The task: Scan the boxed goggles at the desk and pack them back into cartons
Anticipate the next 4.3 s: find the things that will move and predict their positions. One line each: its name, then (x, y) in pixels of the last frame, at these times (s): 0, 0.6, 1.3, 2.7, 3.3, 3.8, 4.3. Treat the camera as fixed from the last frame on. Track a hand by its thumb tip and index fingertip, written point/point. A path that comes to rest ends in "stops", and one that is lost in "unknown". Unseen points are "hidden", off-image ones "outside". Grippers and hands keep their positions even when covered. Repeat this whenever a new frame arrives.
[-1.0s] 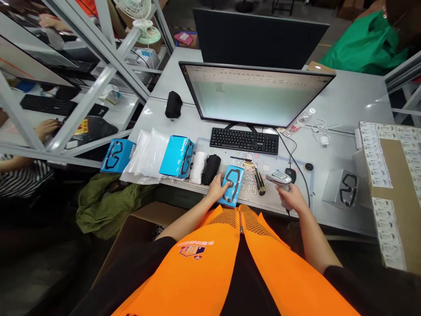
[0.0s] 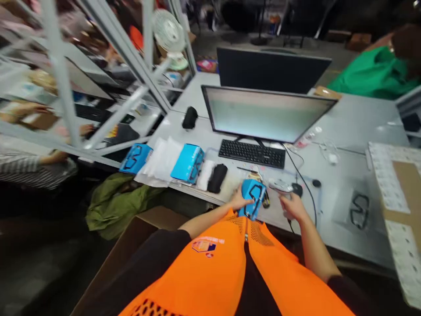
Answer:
blue goggles box: (242, 198) (240, 196) (244, 191) (117, 152) (127, 155) stops
blue goggles box: (187, 163) (187, 163) (187, 163) (187, 163) (195, 159) (223, 165) (233, 181)
handheld barcode scanner: (282, 187) (270, 197) (266, 190) (273, 193) (279, 194) (288, 189) (302, 182)
right hand: (278, 198)/(285, 204) (269, 207)/(271, 205) (265, 199)/(267, 197) (267, 197)/(272, 201) (274, 200)/(279, 203) (283, 196)/(288, 199) (293, 192)/(290, 191)

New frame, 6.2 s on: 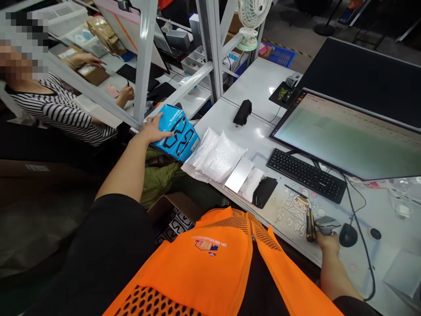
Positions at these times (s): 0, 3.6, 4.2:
handheld barcode scanner: (327, 225) (337, 220) (342, 216)
silver-grey goggles box: (239, 174) (309, 224) (305, 219)
left hand: (172, 133)/(156, 116) (283, 226)/(290, 205) (278, 222)/(285, 201)
right hand: (317, 229)/(333, 230) (339, 231)/(338, 235) (344, 230)/(342, 232)

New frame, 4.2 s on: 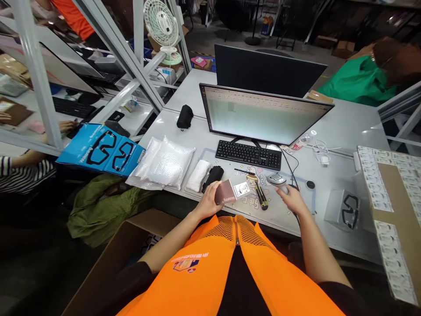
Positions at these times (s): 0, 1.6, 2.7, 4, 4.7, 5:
handheld barcode scanner: (277, 180) hidden (273, 192) stops
silver-grey goggles box: (233, 190) hidden (142, 161) (147, 161) stops
white drawstring pouch: (198, 175) (198, 175) (198, 175) (198, 175) (222, 175) (229, 185)
black pouch: (213, 177) (213, 177) (213, 177) (228, 185) (233, 175) (233, 175)
white bubble mailer: (171, 163) (169, 159) (168, 158) (181, 164) (189, 166) (189, 166)
white bubble mailer: (147, 162) (156, 164) (154, 159) (162, 167) stops
right hand: (275, 190)/(278, 192) (146, 175)/(150, 170) (157, 173)/(158, 167) (229, 187)/(241, 181) (243, 184)/(247, 179) (241, 183)/(239, 185)

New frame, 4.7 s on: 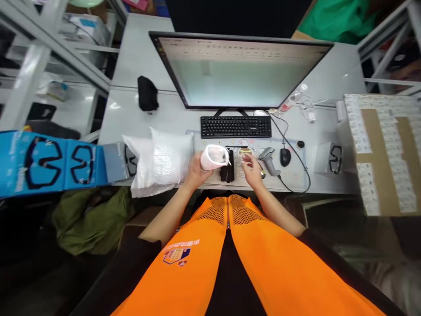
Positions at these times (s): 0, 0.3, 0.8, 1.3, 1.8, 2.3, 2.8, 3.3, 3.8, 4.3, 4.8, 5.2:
white drawstring pouch: (214, 158) (226, 168) (233, 168) (232, 170) (233, 174) (228, 170) (222, 169) (221, 171) (216, 168) (200, 156) (200, 160) (200, 160)
thin white lens sleeve: hidden hidden hidden hidden hidden (254, 162) (250, 164) (251, 166) (263, 151) (257, 155) (233, 156) (194, 167)
left hand: (211, 168)/(204, 153) (220, 175)/(217, 159) (227, 176)/(227, 159) (227, 182)/(225, 162) (229, 184)/(228, 164) (225, 185)/(211, 161) (209, 174)/(209, 175) (213, 179)/(211, 182) (205, 178)/(203, 179) (216, 168)/(205, 160) (212, 169)/(210, 178) (196, 167)/(194, 165)
right hand: (239, 162)/(241, 155) (242, 166)/(240, 168) (246, 165)/(246, 167) (253, 163)/(245, 165) (248, 167)/(245, 170) (252, 161)/(253, 164) (255, 163)/(253, 160) (263, 167)/(260, 165) (283, 153)/(282, 148) (277, 157)/(277, 154) (283, 152)/(283, 151) (307, 152)/(305, 148)

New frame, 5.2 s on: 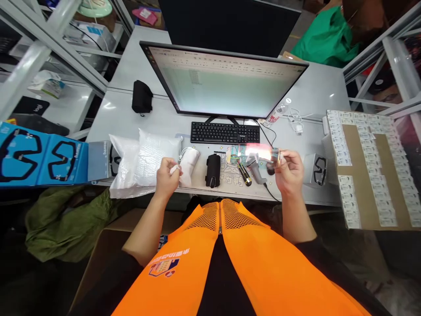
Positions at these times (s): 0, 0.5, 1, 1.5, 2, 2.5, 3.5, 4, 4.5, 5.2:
thin white lens sleeve: (175, 169) (214, 179) (217, 192) (247, 193) (313, 200) (308, 197) (240, 186) (230, 193) (214, 201) (219, 194)
iridescent goggle lens: (253, 154) (253, 168) (253, 187) (284, 190) (340, 188) (337, 186) (249, 159) (226, 168) (226, 167) hidden
clear plastic bag: hidden hidden hidden hidden outside outside (321, 101) (313, 96) (367, 93) (334, 187)
black fabric mask: hidden hidden hidden hidden outside outside (318, 101) (310, 97) (362, 84) (321, 175)
left hand: (177, 169)/(175, 167) (232, 176)/(228, 158) (228, 179)/(232, 180) (259, 181)/(259, 182) (326, 185)/(320, 186) (322, 182)/(314, 184) (244, 166)/(236, 169) (227, 173)/(219, 181) (220, 177)/(215, 176) (270, 167)/(278, 157)
right hand: (280, 159)/(281, 156) (283, 170)/(282, 166) (277, 198)/(274, 190) (308, 207)/(301, 197) (330, 219)/(345, 200) (331, 210)/(338, 195) (309, 113)/(307, 117) (307, 107)/(306, 107) (335, 128)/(329, 124) (317, 180)/(312, 181)

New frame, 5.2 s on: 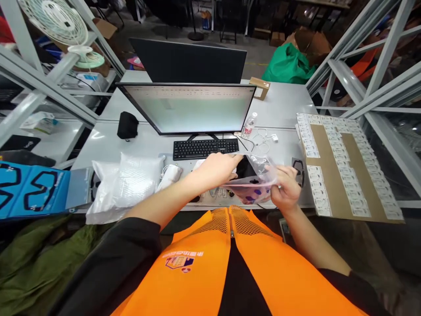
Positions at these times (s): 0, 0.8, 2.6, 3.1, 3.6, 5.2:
thin white lens sleeve: (191, 207) (180, 179) (211, 179) (189, 211) (187, 212) (187, 224)
clear plastic bag: (253, 178) (271, 182) (242, 215) stops
black fabric mask: (246, 170) (176, 136) (253, 156) (247, 170) (251, 167) (253, 172)
left hand: (234, 174)/(240, 163) (106, 112)/(118, 134) (231, 186)/(228, 146) (213, 180)/(216, 180) (211, 178)/(211, 178) (215, 184)/(218, 181)
right hand: (273, 179)/(267, 181) (287, 180)/(283, 180) (251, 166)/(252, 160) unknown

